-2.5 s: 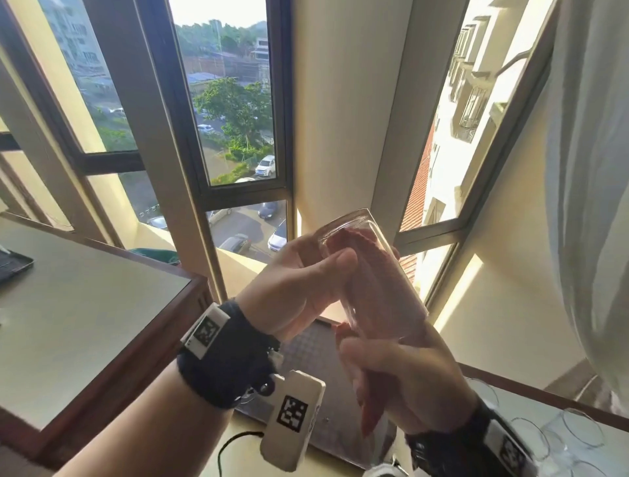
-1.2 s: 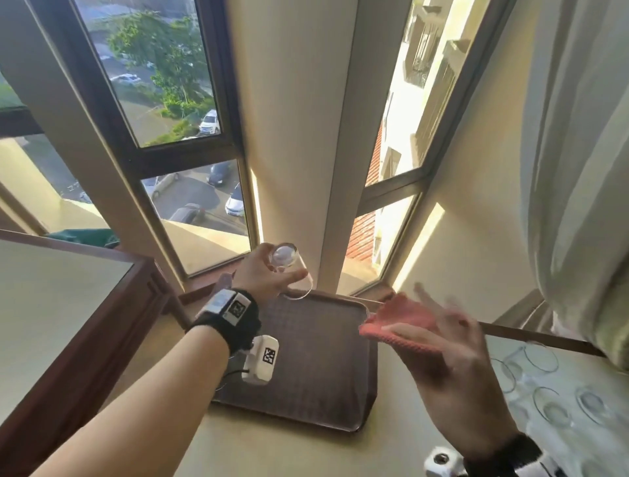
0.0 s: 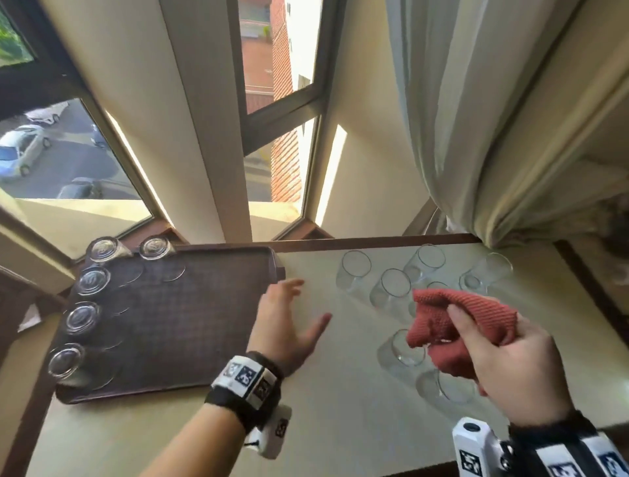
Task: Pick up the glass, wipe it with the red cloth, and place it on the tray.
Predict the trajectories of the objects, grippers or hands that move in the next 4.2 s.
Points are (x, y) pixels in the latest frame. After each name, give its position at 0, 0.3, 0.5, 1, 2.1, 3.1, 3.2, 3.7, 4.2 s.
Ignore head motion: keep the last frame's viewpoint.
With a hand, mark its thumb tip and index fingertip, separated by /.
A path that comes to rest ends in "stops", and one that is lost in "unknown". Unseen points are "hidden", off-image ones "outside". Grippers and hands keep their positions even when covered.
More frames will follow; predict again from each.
clear drinking glass: (402, 352) (402, 352) (406, 350) (369, 276) (62, 41) (202, 94) (240, 118) (261, 128) (134, 39)
red cloth: (457, 325) (520, 332) (515, 338) (440, 259) (171, 286) hidden hidden hidden hidden
left hand: (327, 315)/(299, 279) (414, 382)/(404, 321) (416, 366)/(404, 325) (363, 234)/(380, 256) unknown
right hand: (447, 312)/(446, 325) (511, 317)/(522, 332) (511, 320)/(512, 328) (442, 244)/(437, 195) (130, 342)/(94, 171) unknown

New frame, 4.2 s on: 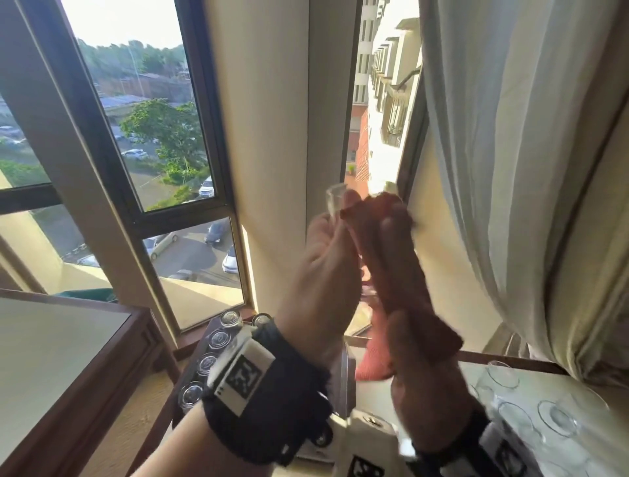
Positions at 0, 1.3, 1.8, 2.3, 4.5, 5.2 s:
clear drinking glass: (358, 243) (343, 233) (335, 213) (354, 224) (332, 218) (391, 261)
red cloth: (395, 290) (378, 268) (370, 295) (378, 285) (366, 311) (437, 238)
left hand: (357, 194)/(379, 217) (320, 184)/(372, 241) (338, 155)/(355, 197) (345, 192)/(388, 220) (330, 149)/(329, 197) (385, 229)/(387, 229)
right hand: (401, 307)/(354, 269) (371, 283)/(339, 237) (374, 323)/(354, 274) (385, 303)/(341, 281) (368, 339)/(327, 284) (455, 265)/(388, 232)

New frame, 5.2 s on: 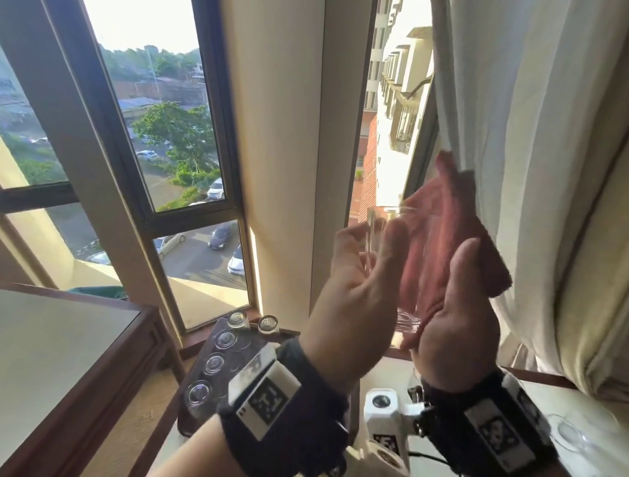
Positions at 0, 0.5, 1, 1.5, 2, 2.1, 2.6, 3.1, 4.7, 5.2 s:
clear drinking glass: (401, 268) (390, 256) (390, 254) (360, 224) (351, 222) (391, 254) (384, 254) (387, 256) (368, 222) (376, 234)
red cloth: (447, 246) (434, 257) (432, 256) (395, 283) (383, 298) (416, 263) (422, 242) (432, 242) (391, 312) (397, 290)
left hand: (396, 236)/(397, 236) (368, 201)/(391, 226) (386, 216)/(416, 243) (344, 171)/(370, 201) (383, 180)/(337, 211) (430, 223)/(371, 230) (370, 199)/(384, 220) (367, 205)/(388, 223) (367, 173)/(367, 195) (363, 187)/(377, 206)
right hand: (465, 273)/(399, 239) (441, 299)/(384, 284) (448, 287)/(384, 295) (412, 320)/(368, 274) (401, 310)/(359, 262) (417, 268)/(384, 231) (413, 263)/(401, 226) (435, 281)/(393, 248) (419, 377)/(363, 328) (431, 315)/(375, 277)

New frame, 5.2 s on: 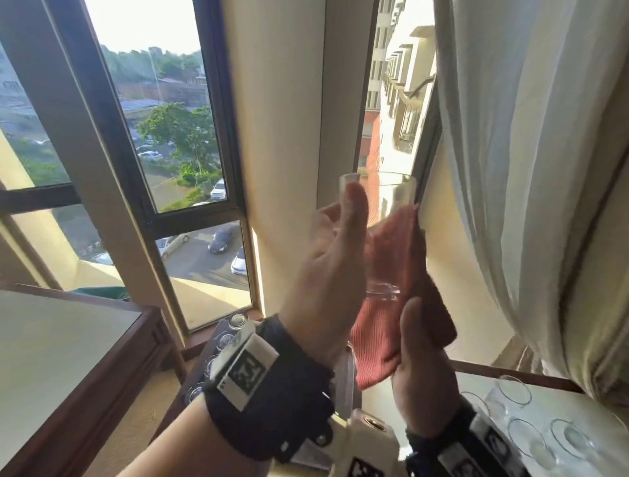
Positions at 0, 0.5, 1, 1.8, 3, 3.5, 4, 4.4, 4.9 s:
clear drinking glass: (376, 237) (386, 255) (396, 267) (392, 249) (380, 250) (370, 234) (361, 216) (371, 232) (342, 213)
red cloth: (398, 295) (411, 282) (427, 267) (419, 317) (420, 249) (407, 258) (397, 265) (405, 251) (385, 283)
left hand: (363, 189)/(378, 208) (371, 211)/(384, 231) (441, 249)/(376, 247) (371, 206)/(398, 229) (362, 201)/(386, 234) unknown
right hand: (433, 322)/(375, 281) (423, 300)/(377, 322) (424, 269)/(379, 249) (436, 351)/(378, 300) (437, 285)/(383, 265) unknown

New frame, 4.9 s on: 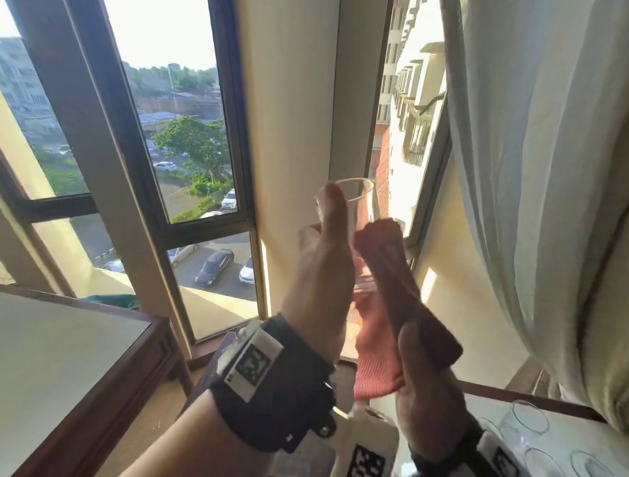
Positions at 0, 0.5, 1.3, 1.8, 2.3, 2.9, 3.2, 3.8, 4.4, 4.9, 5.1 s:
clear drinking glass: (351, 235) (362, 240) (359, 250) (381, 264) (381, 287) (378, 273) (388, 286) (383, 274) (384, 233) (373, 248) (392, 269)
red cloth: (393, 310) (393, 308) (401, 296) (406, 311) (426, 278) (423, 305) (436, 290) (435, 295) (411, 262) (377, 267) (389, 271)
left hand: (352, 182)/(356, 214) (355, 204)/(370, 222) (366, 205)/(403, 237) (415, 292)/(370, 235) (382, 317)/(346, 255) (387, 300)/(347, 251) (386, 314)/(355, 262) (405, 304)/(360, 271) (391, 229)/(413, 252) (372, 249)/(388, 255) (393, 279)/(398, 292)
right hand: (422, 323)/(359, 280) (395, 358)/(358, 307) (407, 300)/(370, 287) (467, 281)/(405, 259) (473, 247)/(409, 251) (430, 290)/(407, 259) (470, 260)/(421, 263) (456, 308)/(410, 274) (382, 313)/(392, 260) (366, 316)/(366, 295) (376, 316)/(380, 334)

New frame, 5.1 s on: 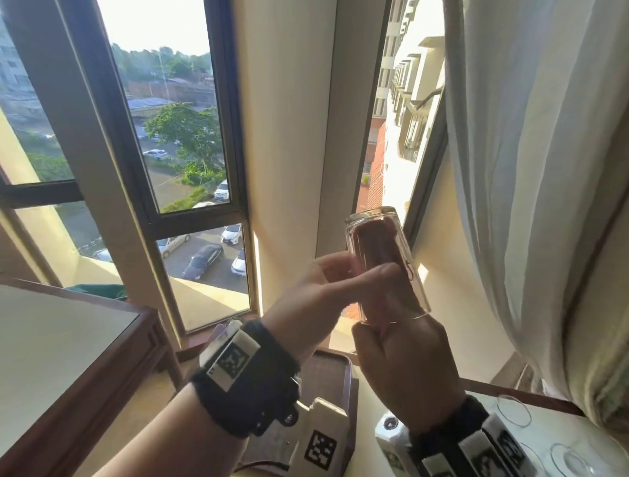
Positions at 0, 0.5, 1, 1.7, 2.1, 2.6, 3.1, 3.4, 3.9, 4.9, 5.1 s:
clear drinking glass: (385, 266) (381, 260) (377, 262) (402, 258) (406, 255) (380, 265) (386, 259) (385, 253) (400, 262) (374, 247) (379, 236)
red cloth: (381, 268) (378, 270) (379, 306) (391, 260) (402, 296) (379, 271) (405, 291) (400, 275) (401, 293) (402, 281) (411, 264)
left hand: (386, 276)/(390, 289) (396, 263)/(384, 286) (385, 262)/(381, 279) (419, 230)/(412, 264) (406, 234)/(396, 254) (397, 245)/(386, 266) (386, 250)/(393, 245) (357, 238)/(385, 258) (393, 247)/(397, 262) (374, 243)/(385, 236) (363, 247)/(373, 246)
right hand: (367, 313)/(371, 331) (352, 316)/(348, 322) (346, 344)/(336, 319) (382, 312)/(377, 287) (360, 324)/(353, 309) (361, 312)/(354, 313) (431, 253)/(362, 254) (373, 297)/(374, 267) (352, 329)/(358, 323) (415, 247)/(359, 230) (397, 255)/(386, 271)

